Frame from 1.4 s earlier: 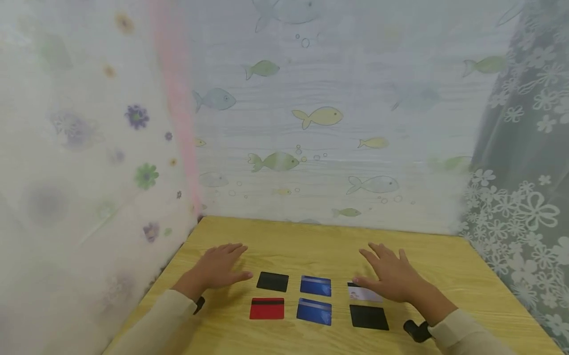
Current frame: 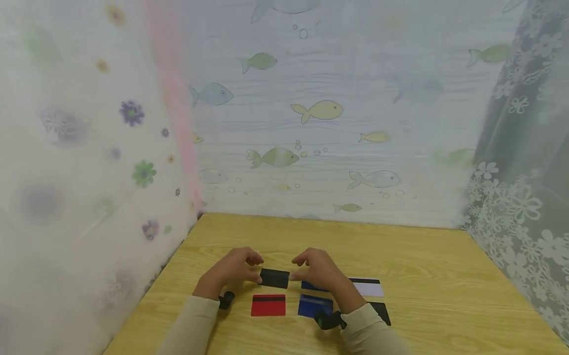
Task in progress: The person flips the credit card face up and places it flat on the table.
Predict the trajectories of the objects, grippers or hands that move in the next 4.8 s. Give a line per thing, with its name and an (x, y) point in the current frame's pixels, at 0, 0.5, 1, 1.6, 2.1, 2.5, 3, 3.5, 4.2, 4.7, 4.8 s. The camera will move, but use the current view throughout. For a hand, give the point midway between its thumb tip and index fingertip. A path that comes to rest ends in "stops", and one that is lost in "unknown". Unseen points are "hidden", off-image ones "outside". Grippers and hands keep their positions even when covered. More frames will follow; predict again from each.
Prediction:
black VIP card: (275, 279) (274, 278) (274, 279) (273, 278) (273, 278) (273, 278) (272, 273) (271, 265) (271, 262) stops
left hand: (261, 271) (261, 276) (261, 279) (260, 277) (259, 277) (258, 278) (259, 272) (262, 262) (267, 257) (265, 261) (265, 262)
right hand: (288, 270) (281, 279) (280, 281) (281, 279) (281, 280) (281, 281) (278, 276) (266, 268) (264, 264) (265, 261) (264, 260)

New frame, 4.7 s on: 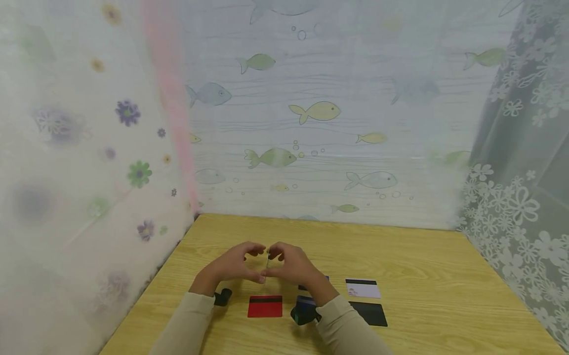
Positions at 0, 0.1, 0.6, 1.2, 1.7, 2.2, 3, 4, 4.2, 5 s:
black VIP card: (268, 261) (268, 260) (266, 260) (267, 264) (269, 267) (270, 272) (271, 277) stops
left hand: (263, 262) (263, 264) (262, 268) (260, 268) (259, 270) (259, 274) (258, 276) (258, 276) (261, 272) (287, 271)
right hand: (262, 262) (262, 261) (262, 260) (269, 263) (273, 270) (274, 275) (275, 278) (275, 277) (278, 274) (308, 272)

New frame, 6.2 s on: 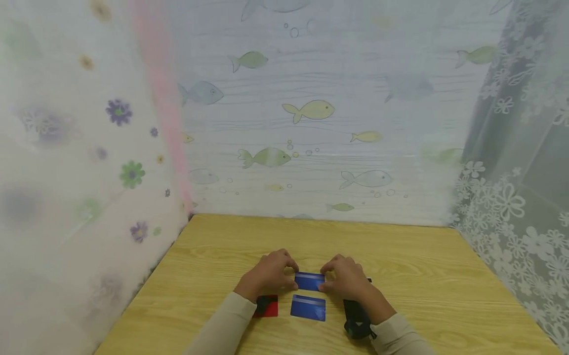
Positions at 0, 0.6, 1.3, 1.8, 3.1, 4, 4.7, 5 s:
blue VIP card: (309, 282) (309, 282) (308, 285) (307, 287) (309, 285) (308, 271) stops
left hand: (296, 280) (294, 283) (294, 284) (293, 288) (296, 285) (303, 269) (301, 282) (299, 280)
right hand: (316, 281) (316, 284) (316, 286) (314, 288) (312, 285) (301, 272) (303, 271) (307, 272)

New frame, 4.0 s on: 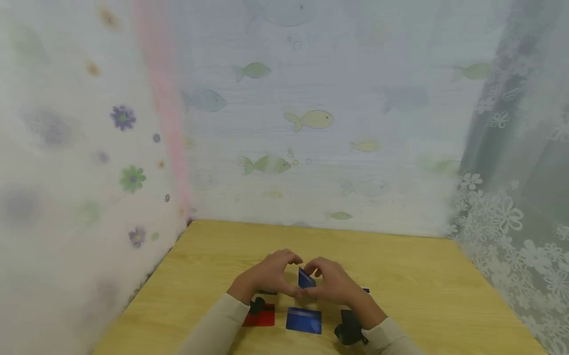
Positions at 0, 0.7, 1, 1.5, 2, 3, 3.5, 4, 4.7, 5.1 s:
left hand: (301, 277) (299, 290) (297, 288) (295, 290) (294, 290) (293, 290) (292, 289) (292, 290) (314, 281) (323, 282)
right hand: (299, 279) (301, 279) (305, 279) (311, 284) (313, 290) (312, 293) (311, 292) (312, 293) (342, 276) (352, 281)

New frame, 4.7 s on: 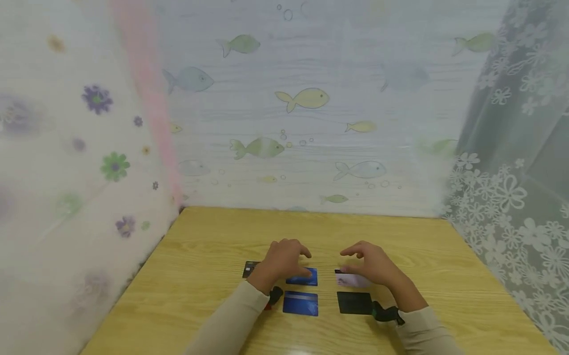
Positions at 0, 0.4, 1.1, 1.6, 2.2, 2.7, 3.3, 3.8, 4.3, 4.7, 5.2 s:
left hand: (310, 267) (319, 267) (338, 277) (336, 280) (336, 281) (336, 279) (338, 282) (339, 281) (342, 276) (343, 270) (341, 267)
right hand: (338, 262) (348, 266) (359, 274) (361, 279) (362, 281) (361, 281) (362, 282) (362, 282) (351, 279) (342, 272) (340, 267)

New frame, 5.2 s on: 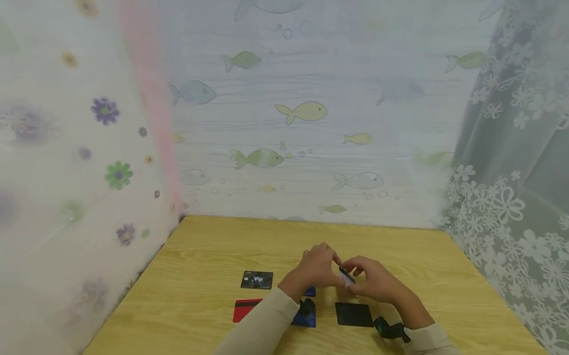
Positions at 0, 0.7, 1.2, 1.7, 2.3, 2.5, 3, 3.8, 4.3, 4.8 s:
pale pink floral card: (347, 276) (346, 274) (344, 271) (346, 276) (350, 278) (350, 281) (351, 285) stops
left hand: (340, 276) (338, 278) (341, 282) (335, 283) (336, 284) (337, 286) stops
right hand: (339, 277) (342, 273) (344, 267) (350, 273) (357, 276) (358, 279) (358, 285) stops

